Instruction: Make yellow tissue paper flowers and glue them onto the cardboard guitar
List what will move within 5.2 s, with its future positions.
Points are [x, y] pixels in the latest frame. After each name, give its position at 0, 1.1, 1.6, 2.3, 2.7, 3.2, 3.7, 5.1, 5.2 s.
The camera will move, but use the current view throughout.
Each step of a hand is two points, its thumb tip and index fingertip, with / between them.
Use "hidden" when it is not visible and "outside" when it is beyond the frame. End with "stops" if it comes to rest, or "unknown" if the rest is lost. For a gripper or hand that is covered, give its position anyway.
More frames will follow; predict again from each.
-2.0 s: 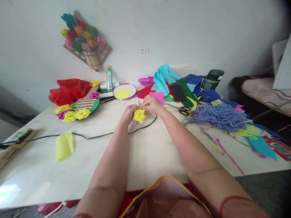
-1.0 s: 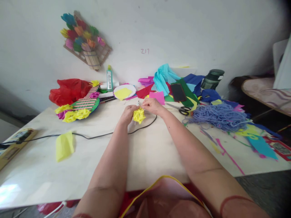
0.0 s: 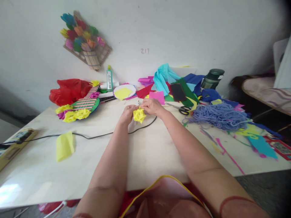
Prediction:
left hand: [139, 108]/[138, 109] [137, 106]/[139, 108] [138, 106]/[138, 108] [140, 112]/[139, 106] [140, 113]/[139, 106] [141, 113]/[139, 107] [141, 115]/[140, 108] [136, 112]/[139, 103] [136, 112]/[139, 103]

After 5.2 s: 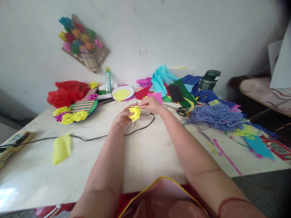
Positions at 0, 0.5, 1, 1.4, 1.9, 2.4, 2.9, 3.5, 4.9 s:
left hand: [134, 114]/[137, 104] [133, 112]/[135, 107] [133, 112]/[133, 107] [133, 111]/[133, 106] [132, 105]/[132, 107] [133, 107]/[132, 108] [133, 109]/[132, 109] [133, 108]/[133, 107] [135, 112]/[134, 105]

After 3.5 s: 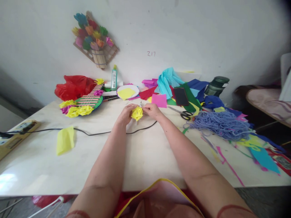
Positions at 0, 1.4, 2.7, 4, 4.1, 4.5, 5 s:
thin wooden stick: [145, 108] [146, 106] [148, 106] [151, 107] stops
left hand: [137, 107]/[137, 107] [139, 111]/[139, 104] stops

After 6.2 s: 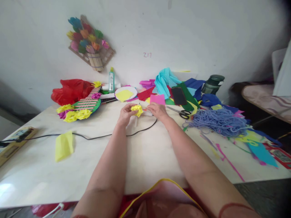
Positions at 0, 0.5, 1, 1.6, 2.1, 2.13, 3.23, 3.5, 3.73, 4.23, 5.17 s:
yellow tissue paper flower: [137, 110] [135, 109] [133, 107] [132, 107] [130, 105] [130, 106] [132, 107] stops
white hot glue gun: [144, 113] [144, 113] [144, 113] [141, 112] [151, 102] [151, 101] [148, 104] stops
thin wooden stick: [152, 109] [162, 110] [170, 118] stops
left hand: [139, 111]/[137, 106] [136, 109]/[133, 104] [135, 108]/[131, 104] [134, 108]/[131, 104] [133, 107]/[130, 103] [133, 107]/[130, 103] [134, 108]/[132, 103] stops
right hand: [147, 108]/[146, 109] [155, 106]/[155, 108] [151, 109]/[150, 108] [145, 115]/[144, 110] [151, 108]/[151, 106] [151, 107]/[150, 106] [147, 110]/[148, 109] [147, 110]/[148, 109] [147, 111]/[148, 109] stops

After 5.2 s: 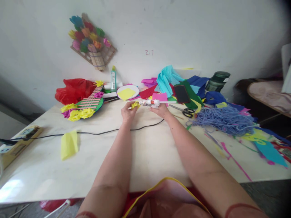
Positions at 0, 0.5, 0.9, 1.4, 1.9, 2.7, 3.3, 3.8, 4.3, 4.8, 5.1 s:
yellow tissue paper flower: [135, 105] [132, 105] [128, 105] [130, 105] [135, 106] [136, 107] [138, 108] [138, 109] stops
white hot glue gun: [151, 103] [149, 105] [148, 106] [140, 108] [146, 108] stops
thin wooden stick: [177, 117] [177, 117] [177, 117] [177, 117] [177, 117] [160, 105] [156, 105] [154, 105] stops
left hand: [136, 107]/[135, 102] [133, 104]/[129, 101] [128, 103]/[125, 100] [130, 104]/[127, 100] [136, 106]/[132, 101] [138, 108]/[135, 103] [139, 109]/[137, 104] [140, 110]/[138, 104] stops

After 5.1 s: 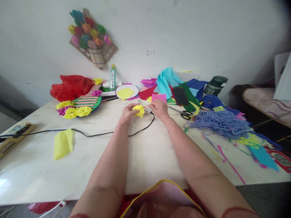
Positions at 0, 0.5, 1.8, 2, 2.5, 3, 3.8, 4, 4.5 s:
right hand: [148, 104]/[149, 107] [148, 104]/[149, 107] [147, 104]/[150, 106] [147, 104]/[150, 107] [148, 105]/[149, 106] [146, 107]/[142, 103] stops

